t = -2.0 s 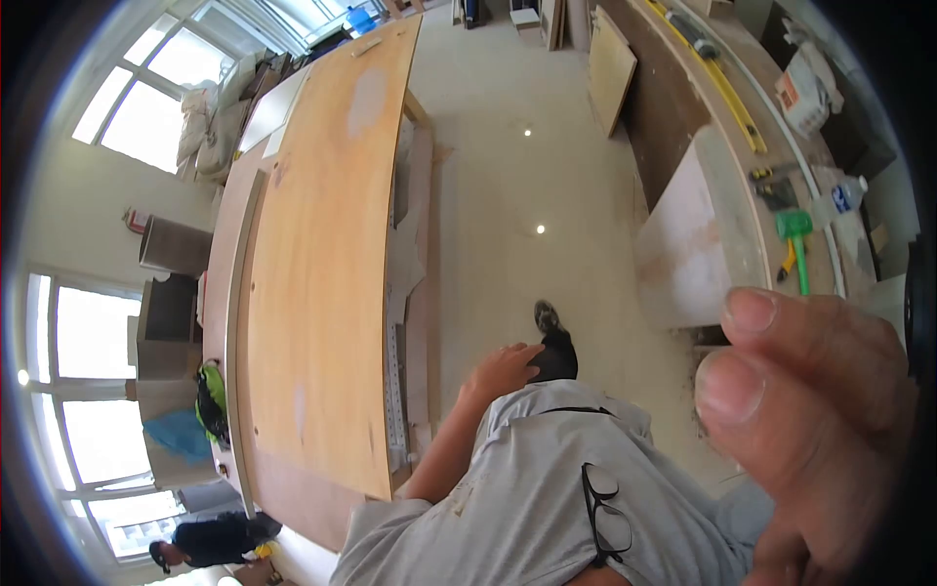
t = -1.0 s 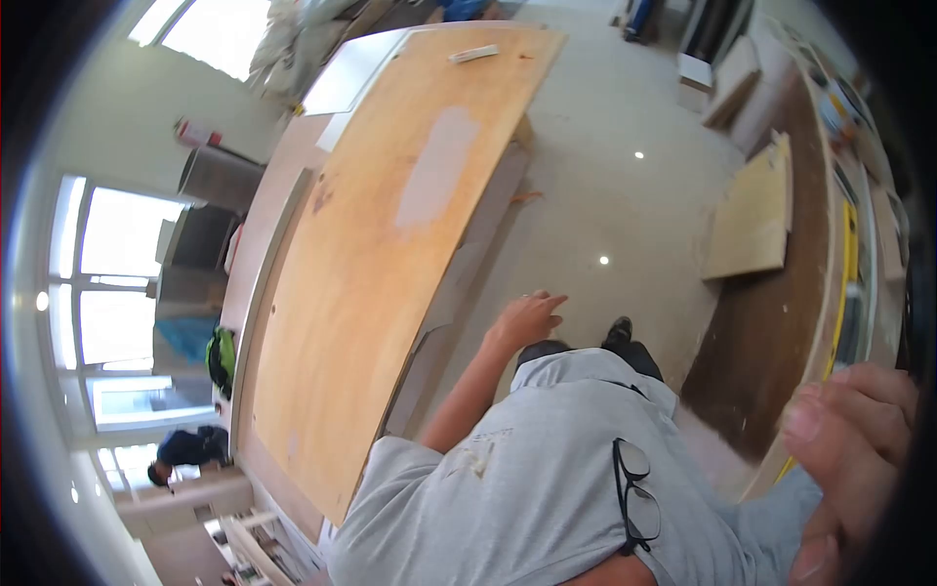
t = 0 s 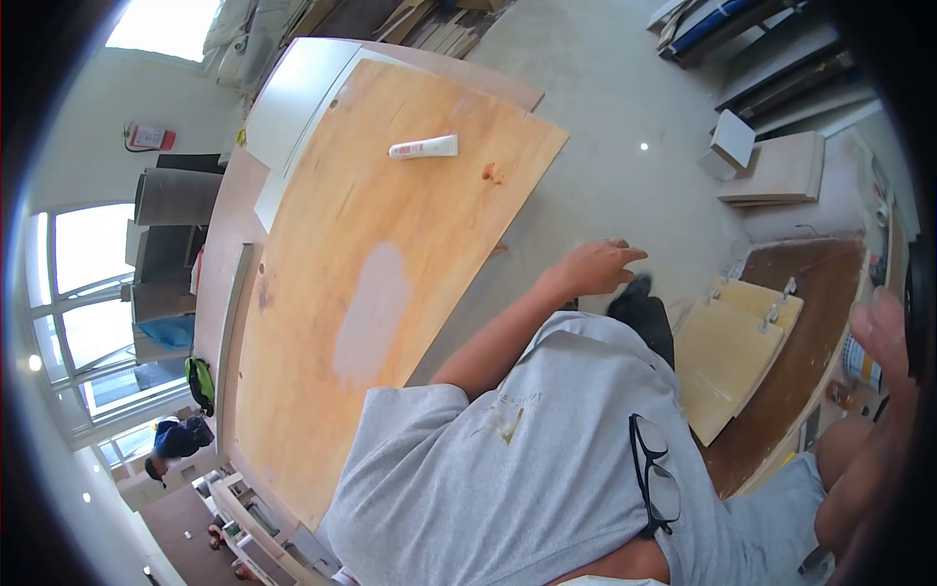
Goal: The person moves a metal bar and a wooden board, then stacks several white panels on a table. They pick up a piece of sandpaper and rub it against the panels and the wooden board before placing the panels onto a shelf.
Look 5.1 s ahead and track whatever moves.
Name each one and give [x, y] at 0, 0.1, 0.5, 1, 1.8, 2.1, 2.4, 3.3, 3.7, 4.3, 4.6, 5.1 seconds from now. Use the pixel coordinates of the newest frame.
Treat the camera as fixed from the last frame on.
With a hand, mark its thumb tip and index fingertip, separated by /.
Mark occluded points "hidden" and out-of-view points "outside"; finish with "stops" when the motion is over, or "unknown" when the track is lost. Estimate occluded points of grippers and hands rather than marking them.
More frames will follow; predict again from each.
left hand: [624, 276]/[641, 255] [627, 245]/[641, 226] [658, 133]/[653, 118] [630, 55]/[622, 50] unknown
right hand: [864, 391]/[873, 373] [884, 260]/[886, 223] unknown

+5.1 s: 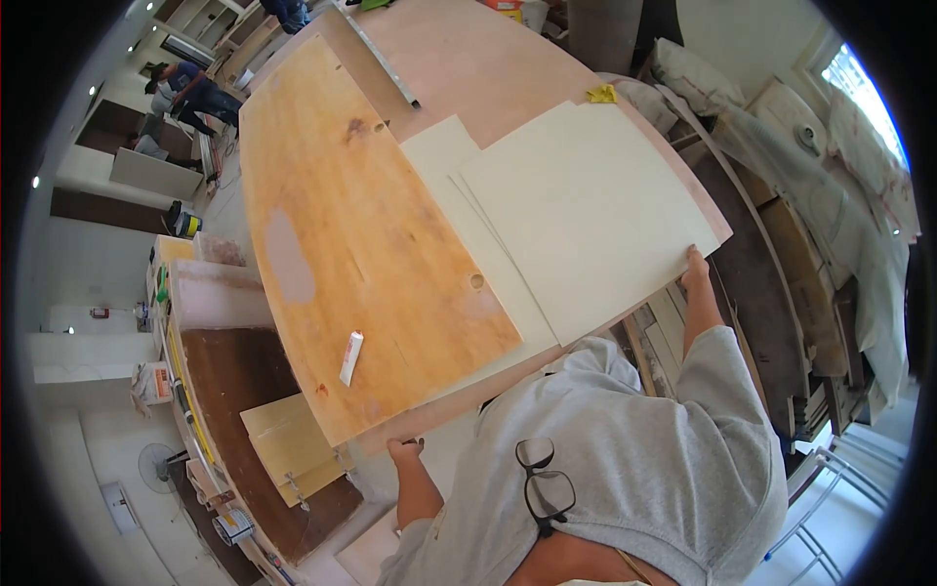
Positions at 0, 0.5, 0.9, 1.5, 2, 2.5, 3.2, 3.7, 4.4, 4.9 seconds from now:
left hand: [398, 434]/[398, 432] [395, 433]/[397, 430] [389, 437]/[398, 429] [518, 335]/[505, 325] [556, 336]/[544, 324] [527, 384]/[544, 392] [482, 490]/[468, 480] [447, 536]/[442, 531] [352, 511]/[348, 498] [306, 468]/[310, 459]
right hand: [690, 241]/[688, 247] [691, 244]/[687, 250] [708, 280]/[714, 290] [676, 218]/[689, 201] [674, 219]/[677, 204] [535, 291]/[536, 289] [448, 422]/[446, 417] [381, 464]/[387, 457] [299, 467]/[298, 462] [349, 506]/[355, 503]

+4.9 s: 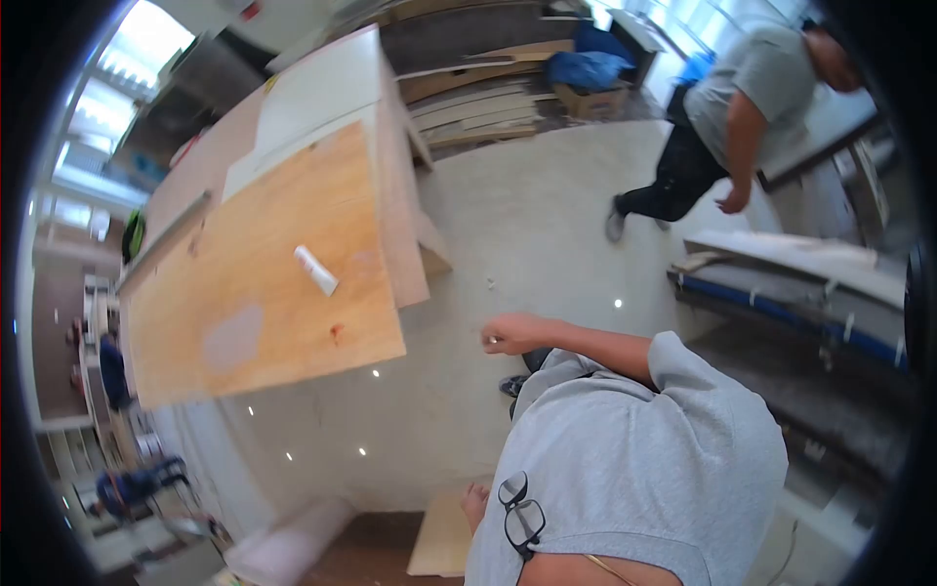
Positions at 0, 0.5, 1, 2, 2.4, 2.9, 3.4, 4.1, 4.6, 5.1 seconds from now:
left hand: [478, 484]/[469, 475] [505, 397]/[500, 388] [557, 389]/[529, 392] [558, 373]/[524, 381] unknown
right hand: [487, 350]/[489, 345] [600, 328]/[601, 323] [606, 375]/[623, 354] [602, 381]/[624, 364] [603, 381]/[624, 363] [603, 381]/[624, 364] [604, 385]/[624, 366] [604, 388]/[625, 368] [602, 392]/[623, 371] [695, 257]/[722, 246]

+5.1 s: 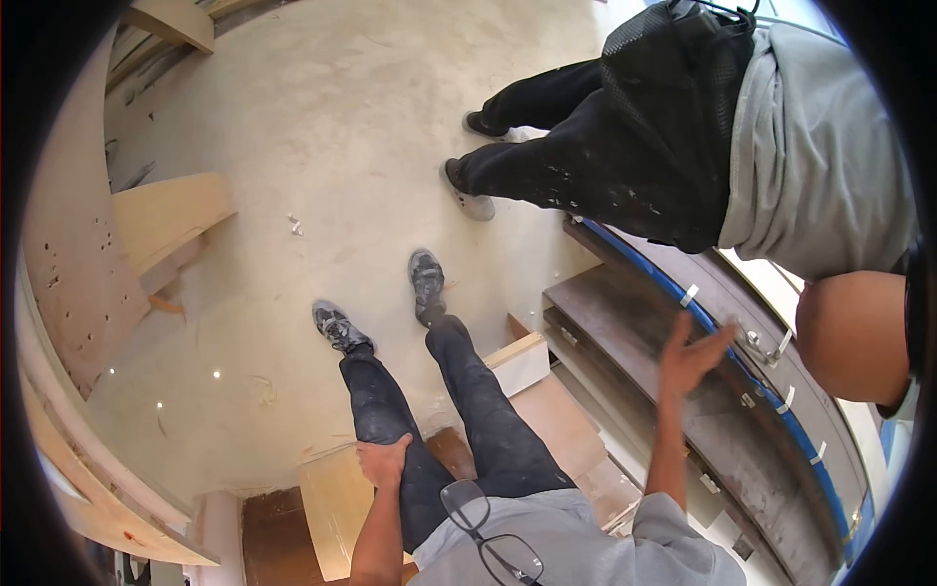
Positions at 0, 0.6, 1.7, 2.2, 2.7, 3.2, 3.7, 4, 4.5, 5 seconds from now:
right hand: [675, 319]/[724, 322] [464, 423]/[496, 376] [473, 416]/[491, 369] stops

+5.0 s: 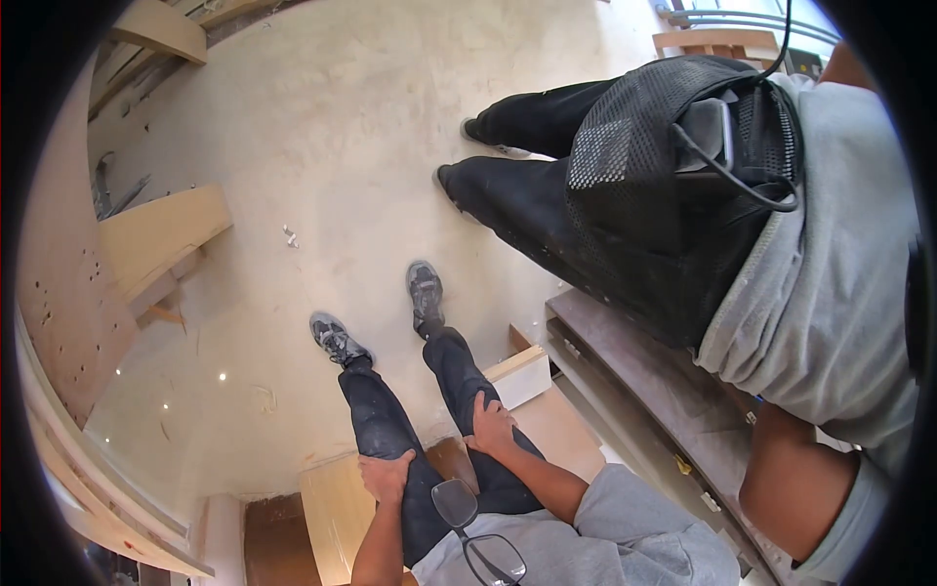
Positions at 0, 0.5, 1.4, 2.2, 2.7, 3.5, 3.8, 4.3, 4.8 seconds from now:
left hand: [411, 455]/[361, 459] [410, 459]/[362, 463] [350, 565]/[360, 555] [375, 578]/[388, 570] outside/[418, 585] [411, 578]/[413, 566] [373, 578]/[375, 567] [320, 579]/[323, 569] outside/[244, 583]
right hand: [467, 440]/[484, 393] [466, 442]/[484, 395] [478, 471]/[483, 433] [443, 466]/[449, 432] [382, 447]/[383, 410] [351, 456]/[341, 421] [280, 508]/[267, 477] [209, 565]/[199, 550] [155, 569]/[148, 558]

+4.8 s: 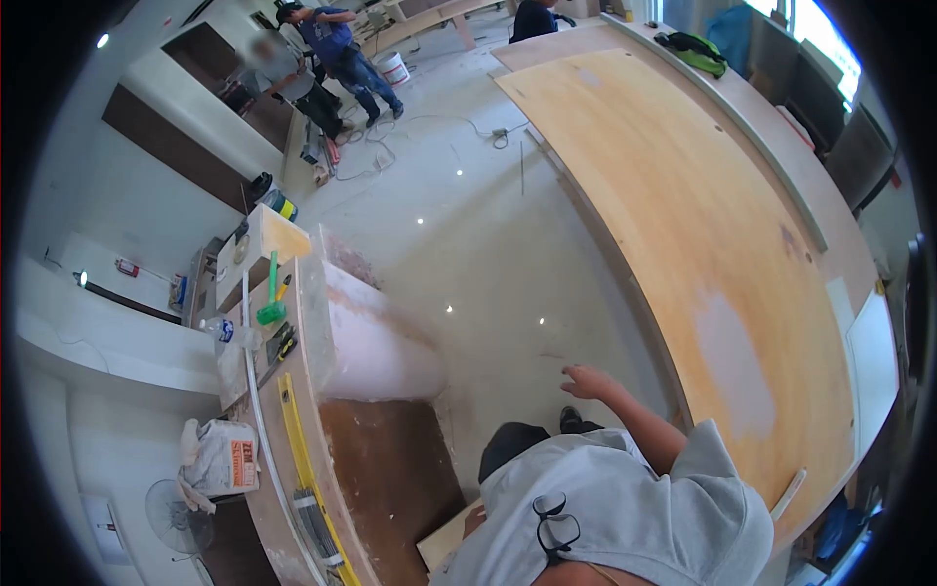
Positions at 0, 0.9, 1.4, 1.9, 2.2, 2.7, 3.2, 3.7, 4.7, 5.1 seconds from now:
large plywood board with grey filler patches: [703, 242] [703, 242] [703, 242] [703, 242] [703, 242] [703, 242] [604, 94] [575, 86] [695, 232] [695, 232]
left hand: [486, 499]/[484, 492] [400, 236]/[398, 231] [398, 193]/[400, 192] [440, 99]/[443, 101] [486, 74]/[491, 81] [510, 80]/[511, 86] [496, 71]/[497, 76] [482, 61]/[484, 66] [488, 133]/[492, 139] [531, 200]/[538, 212]
right hand: [562, 389]/[565, 374] [490, 159]/[494, 172] [528, 102]/[526, 111] [528, 102]/[529, 110] [541, 114]/[539, 124] [565, 146]/[565, 162] [542, 127]/[541, 144] [519, 105]/[519, 118] [475, 192]/[476, 199] [470, 291]/[471, 296]

